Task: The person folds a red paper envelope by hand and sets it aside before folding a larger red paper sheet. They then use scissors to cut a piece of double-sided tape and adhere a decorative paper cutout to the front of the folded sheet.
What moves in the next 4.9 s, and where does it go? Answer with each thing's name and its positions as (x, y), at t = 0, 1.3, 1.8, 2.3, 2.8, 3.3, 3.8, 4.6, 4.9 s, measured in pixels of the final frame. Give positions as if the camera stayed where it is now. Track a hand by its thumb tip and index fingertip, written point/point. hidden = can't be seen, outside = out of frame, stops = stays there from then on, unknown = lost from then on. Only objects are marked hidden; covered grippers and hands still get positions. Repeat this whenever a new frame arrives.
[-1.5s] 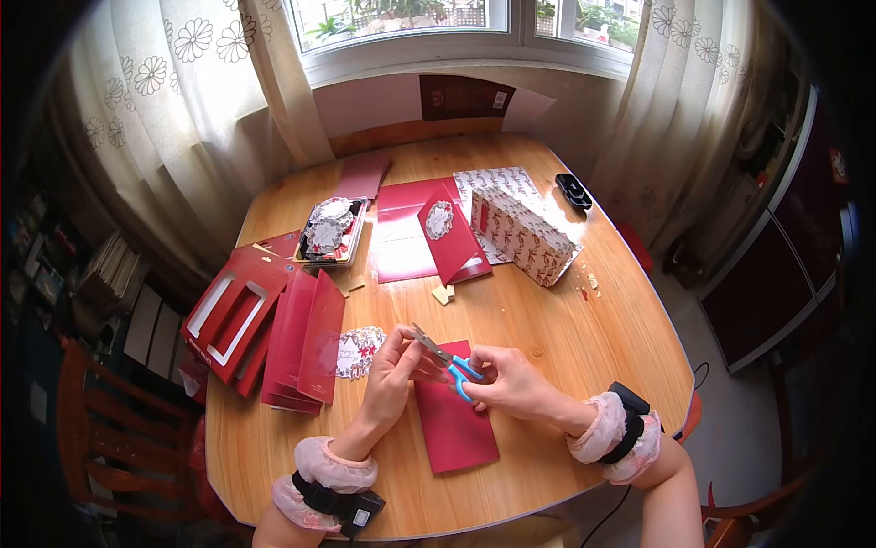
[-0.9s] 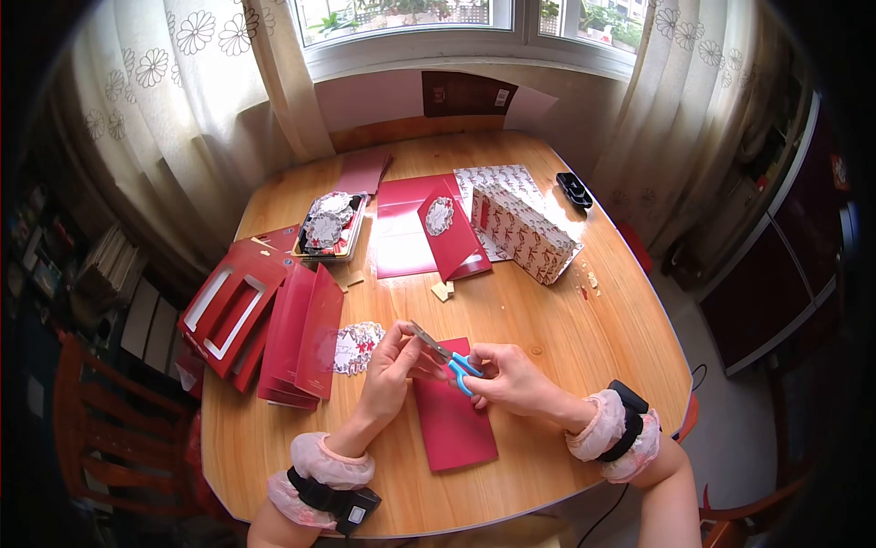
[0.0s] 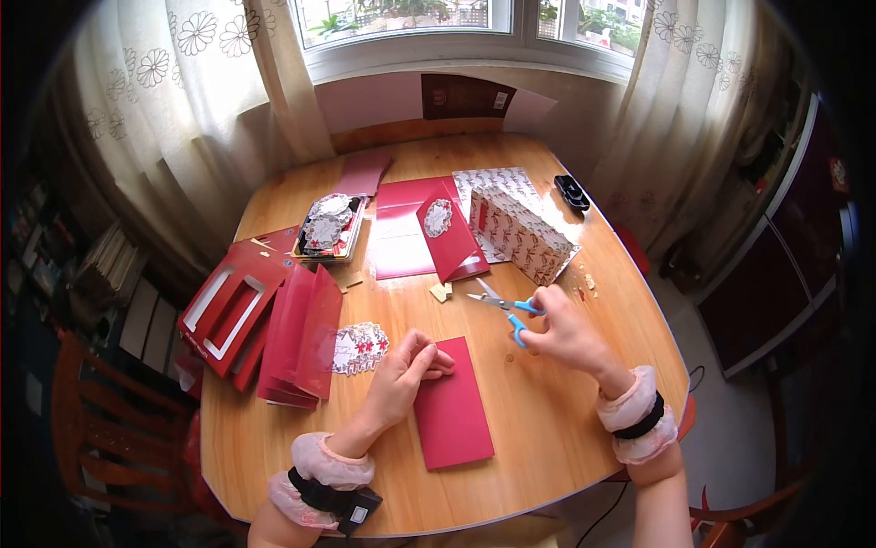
blue-handled scissors: (508, 307) (525, 313) stops
left hand: (431, 346)/(436, 354) (436, 348)/(440, 357) (438, 350)/(442, 357) (442, 356)/(444, 359) (444, 356)/(444, 359) (445, 364)/(441, 361) (439, 361)/(441, 351) (449, 391)/(439, 354) (449, 390)/(440, 353)
right hand: (517, 337)/(529, 317) (531, 338)/(542, 332) (510, 330)/(516, 326) (455, 357)/(448, 352) (456, 360)/(453, 354) (458, 364)/(452, 364) (462, 368)/(459, 365) (458, 373)/(459, 367) (456, 374)/(457, 367)

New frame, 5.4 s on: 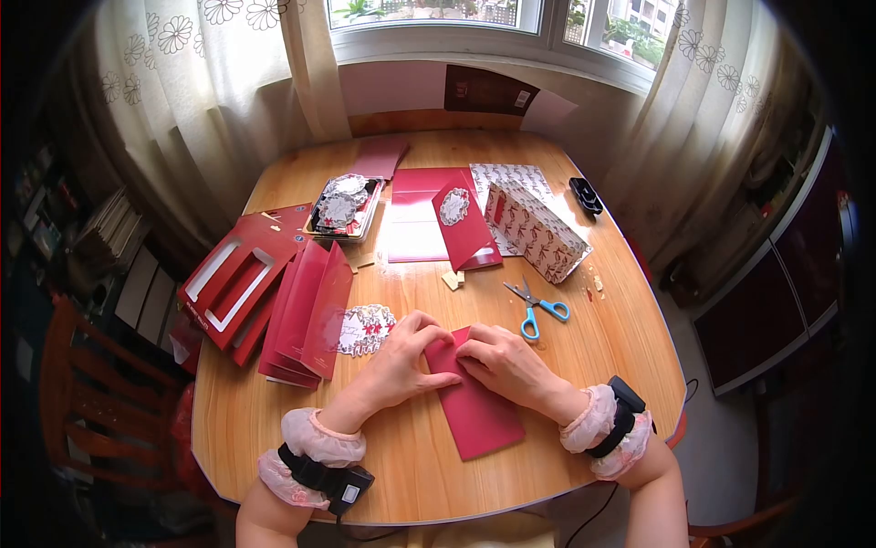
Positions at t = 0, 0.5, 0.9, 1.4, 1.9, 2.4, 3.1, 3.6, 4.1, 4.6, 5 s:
round floral paper cutout: (365, 329) (365, 329) (365, 329) (365, 329) (365, 329) (365, 329) (365, 329) (365, 329) (371, 327) (372, 320) (384, 306)
left hand: (456, 378)/(450, 341) (457, 378)/(449, 342) (457, 379)/(449, 343) (456, 379)/(450, 342) (456, 378)/(450, 343) (456, 378)/(450, 343) (456, 378)/(451, 343) (455, 376)/(449, 344) (365, 349)/(364, 312) (363, 343)/(364, 305) (384, 325)/(389, 303)
right hand: (463, 365)/(465, 356) (470, 376)/(465, 364) (470, 367)/(466, 361) (462, 364)/(463, 359) (467, 353)/(466, 347) (612, 276)/(611, 274) (607, 275)/(607, 270) (476, 394)/(473, 385) stops

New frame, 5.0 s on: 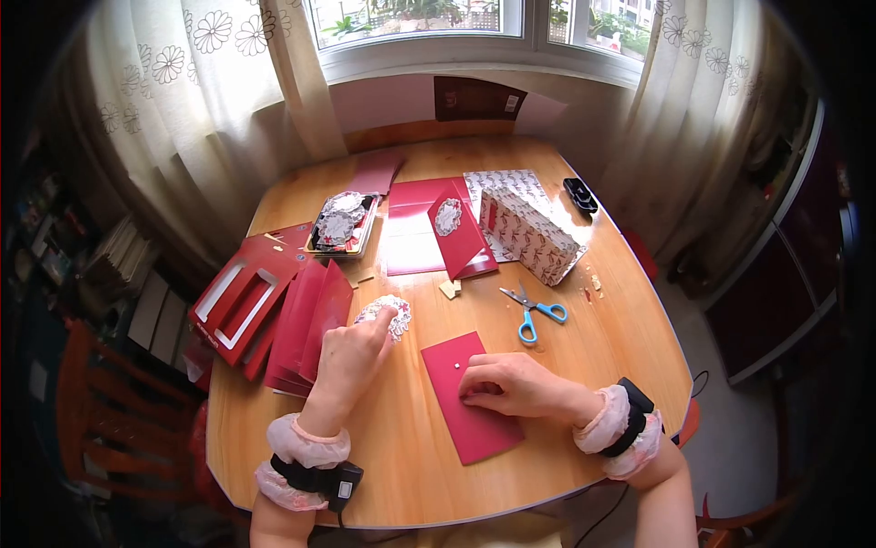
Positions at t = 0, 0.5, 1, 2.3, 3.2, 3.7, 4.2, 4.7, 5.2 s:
round floral paper cutout: (383, 318) (401, 314) (465, 330) (451, 379) stops
left hand: (384, 336)/(387, 315) (415, 338)/(413, 327) (458, 380)/(469, 360) (427, 377)/(441, 346) (436, 359)/(434, 348) (423, 348)/(431, 341) (426, 353)/(436, 344) (437, 364)/(439, 351) (441, 367)/(441, 357)
right hand: (472, 401)/(471, 395) (472, 393)/(471, 388) (490, 334)/(483, 345) (469, 362)/(474, 362) (458, 400)/(465, 368) (471, 398)/(468, 367) (469, 405)/(463, 381) stops

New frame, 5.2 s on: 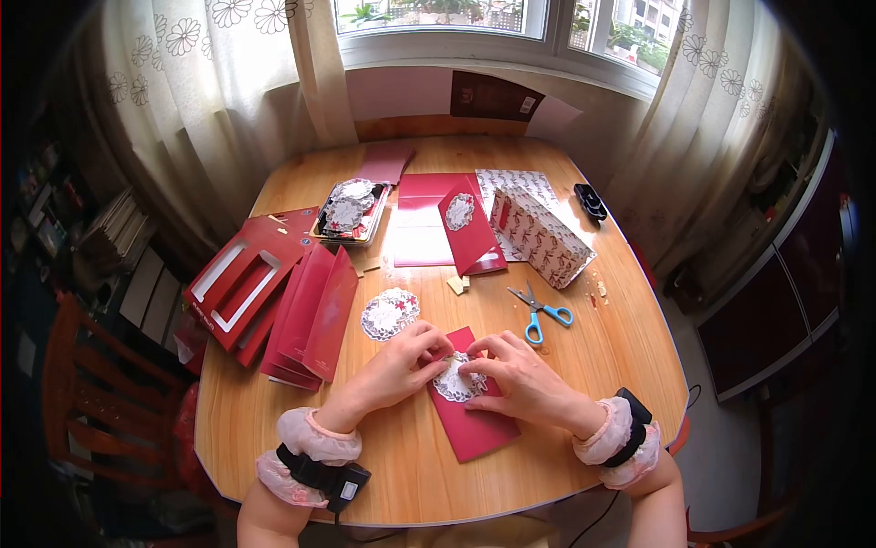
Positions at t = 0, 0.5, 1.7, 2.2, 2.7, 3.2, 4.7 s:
folded red paper card: (469, 396) (469, 396) (469, 396) (469, 396) (464, 396) (460, 368) (432, 324)
round floral paper cutout: (458, 377) (455, 377) (456, 377) (457, 377) (454, 377) (455, 351) (421, 317)
left hand: (447, 363)/(449, 354) (444, 360)/(447, 352) (444, 361)/(447, 354) (445, 359)/(448, 354) (443, 354)/(446, 345) (432, 327)/(418, 299) (396, 306)/(401, 296)
right hand: (471, 403)/(469, 373) (461, 405)/(454, 363) (461, 399)/(454, 365) (468, 379)/(469, 352) (487, 369)/(494, 354) (492, 351)/(507, 335) (486, 354)/(484, 363)

